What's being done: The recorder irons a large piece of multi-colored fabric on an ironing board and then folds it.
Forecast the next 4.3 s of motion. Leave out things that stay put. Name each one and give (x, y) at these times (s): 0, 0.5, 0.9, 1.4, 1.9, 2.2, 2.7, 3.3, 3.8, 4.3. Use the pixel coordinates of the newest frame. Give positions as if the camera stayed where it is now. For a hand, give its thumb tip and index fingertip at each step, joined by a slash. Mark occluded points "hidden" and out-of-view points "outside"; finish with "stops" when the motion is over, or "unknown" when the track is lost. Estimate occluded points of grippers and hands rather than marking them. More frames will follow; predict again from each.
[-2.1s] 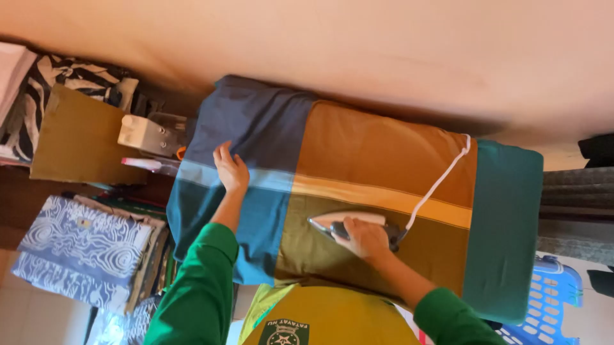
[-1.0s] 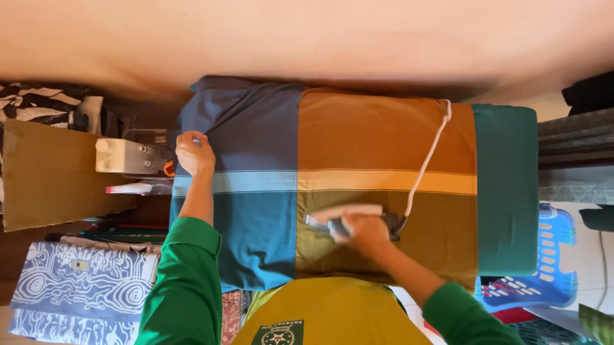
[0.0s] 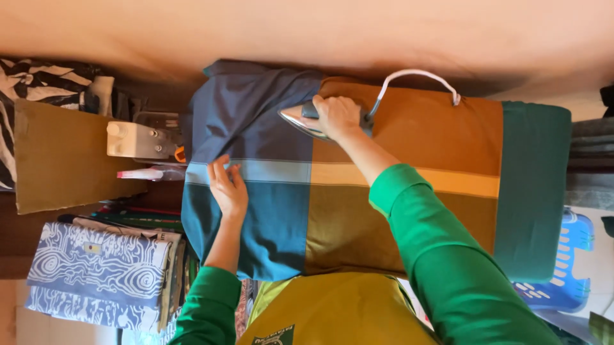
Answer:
electric iron with white cord: (324, 117) (321, 214) (368, 212) (332, 130) (332, 179) (370, 236) (359, 193) (322, 139) (361, 244) (379, 193)
left hand: (231, 168)/(228, 158) (246, 186)/(237, 172) (279, 197)/(274, 181) (277, 195)/(275, 180) (285, 198)/(270, 177) (315, 199)/(306, 173) (319, 207)/(303, 183) (308, 209)/(280, 186) (321, 195)/(306, 173) (326, 203)/(311, 178)
right hand: (300, 125)/(321, 111) (299, 233)/(309, 213) (344, 220)/(362, 213) (308, 143)/(332, 122) (310, 199)/(317, 180) (346, 248)/(362, 238) (334, 202)/(351, 190) (297, 144)/(314, 130) (341, 259)/(352, 242) (360, 191)/(382, 186)

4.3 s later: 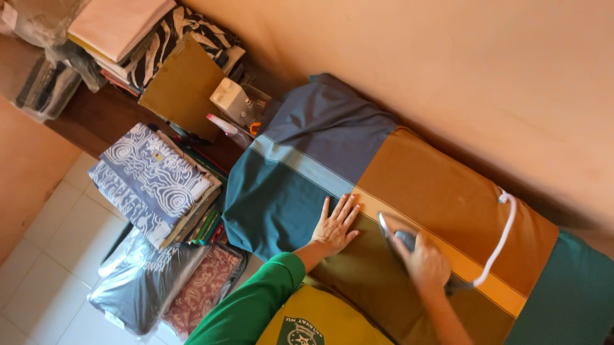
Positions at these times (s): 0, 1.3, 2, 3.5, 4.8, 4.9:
electric iron with white cord: (413, 250) (464, 326) (551, 261) (567, 285) (504, 283) (503, 307)
left hand: (359, 232)/(358, 203) (401, 251)/(400, 223) (402, 249)/(399, 223) (399, 250)/(398, 226) stops
right hand: (396, 238)/(419, 247) (444, 308)/(462, 320) (539, 244)/(562, 258) (545, 275)/(567, 280) (492, 268)/(511, 276) (484, 293)/(498, 291)

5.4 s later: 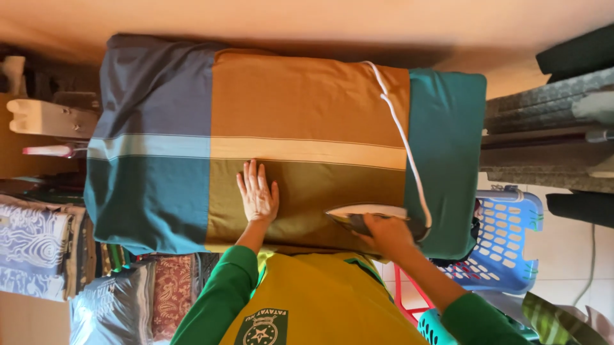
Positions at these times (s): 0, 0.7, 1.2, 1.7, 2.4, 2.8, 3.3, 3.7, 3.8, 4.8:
electric iron with white cord: (372, 221) (234, 159) (262, 160) (375, 170) (264, 162) (217, 152) (343, 158) (435, 154) (443, 148) (439, 141)
left hand: (274, 182)/(260, 164) (201, 182)/(184, 169) (199, 179)/(180, 169) (201, 178)/(181, 168) (196, 178)/(176, 168) (192, 177)/(170, 166) (195, 178)/(175, 170) (177, 171)/(151, 164) (159, 161)/(128, 155) (126, 139)/(120, 138)
right hand: (356, 233)/(369, 222) (208, 165)/(223, 152) (241, 169)/(249, 151) (360, 168)/(380, 162) (240, 167)/(248, 156) (189, 152)/(204, 143) (337, 150)/(358, 154) (430, 134)/(453, 136) (440, 129)/(464, 131) (386, 156)/(395, 154)

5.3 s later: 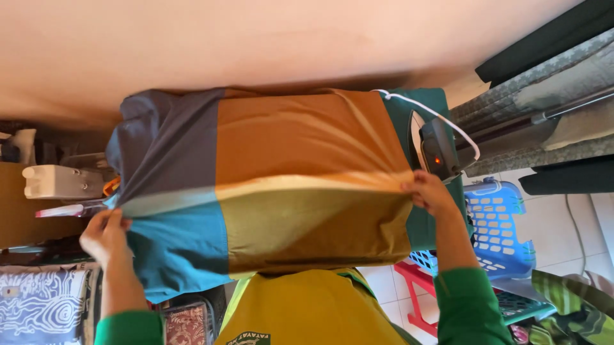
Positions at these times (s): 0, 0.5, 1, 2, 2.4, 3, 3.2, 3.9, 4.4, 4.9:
electric iron with white cord: (434, 147) (434, 147) (434, 147) (434, 147) (434, 147) (434, 153) (405, 179) (380, 138) (354, 179) (324, 190)
left hand: (118, 211)/(117, 210) (130, 279)/(131, 278) (162, 276)/(151, 275) (400, 229)/(409, 225) (401, 233)/(406, 230) (371, 232)/(377, 210) (333, 219)/(327, 194) (319, 221)/(306, 196) (293, 216)/(279, 197) (260, 210)/(244, 193)
right hand: (403, 186)/(410, 182) (412, 233)/(415, 230) (409, 234)/(418, 235) (372, 97)/(374, 95) (383, 97)/(385, 92) (431, 136)/(448, 136) (399, 174)/(419, 172) (371, 125)/(388, 125) (335, 191)/(347, 177) (304, 201)/(317, 186)

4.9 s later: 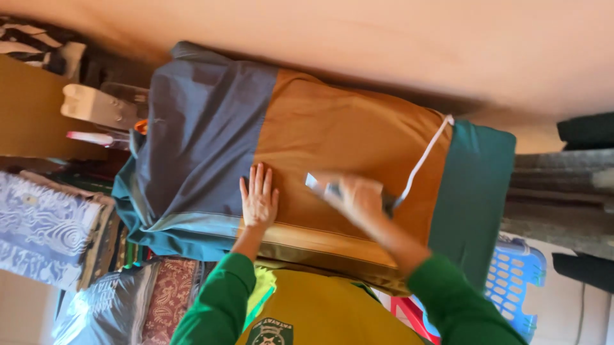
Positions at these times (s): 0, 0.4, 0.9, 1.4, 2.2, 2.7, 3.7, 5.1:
electric iron with white cord: (349, 194) (328, 146) (295, 196) (268, 120) (270, 148) (226, 168) (279, 197) (393, 152)
multi-colored block-pattern fabric: (286, 168) (282, 171) (279, 167) (270, 164) (278, 166) stops
left hand: (277, 190)/(268, 168) (199, 137)/(194, 124) (180, 113)/(177, 112) (170, 127)/(165, 119) (180, 172)/(167, 158) (180, 170)/(164, 158) (221, 163)/(205, 145) (273, 169)/(258, 147)
right hand: (325, 198)/(343, 187) (305, 152)/(330, 140) (277, 204)/(292, 194) (242, 125)/(268, 110) (247, 156)/(271, 144) (198, 171)/(216, 155) (252, 200)/(268, 190) (375, 144)/(396, 143)

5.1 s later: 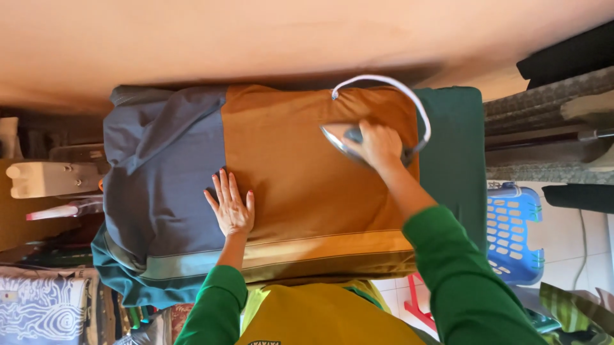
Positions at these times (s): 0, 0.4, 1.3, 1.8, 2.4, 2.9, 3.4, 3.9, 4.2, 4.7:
electric iron with white cord: (363, 143) (321, 190) (393, 170) (407, 140) (399, 194) (352, 200) (296, 151) (215, 227) (190, 167) (309, 176)
left hand: (250, 191)/(228, 173) (246, 189)/(226, 172) (251, 194)/(227, 182) (250, 195)/(226, 186) (250, 198)/(225, 187) (246, 207)/(221, 193) (187, 232)/(162, 220) (129, 227)/(104, 217) (132, 217)/(114, 214) (132, 210)/(129, 214)
right hand: (343, 140)/(363, 133) (297, 195)/(309, 181) (376, 180)/(383, 166) (393, 145)/(411, 134) (382, 205)/(395, 195) (332, 215)/(342, 199) (276, 149)/(302, 140) (192, 243)/(202, 222) (162, 167)/(185, 158) (297, 164)/(318, 161)

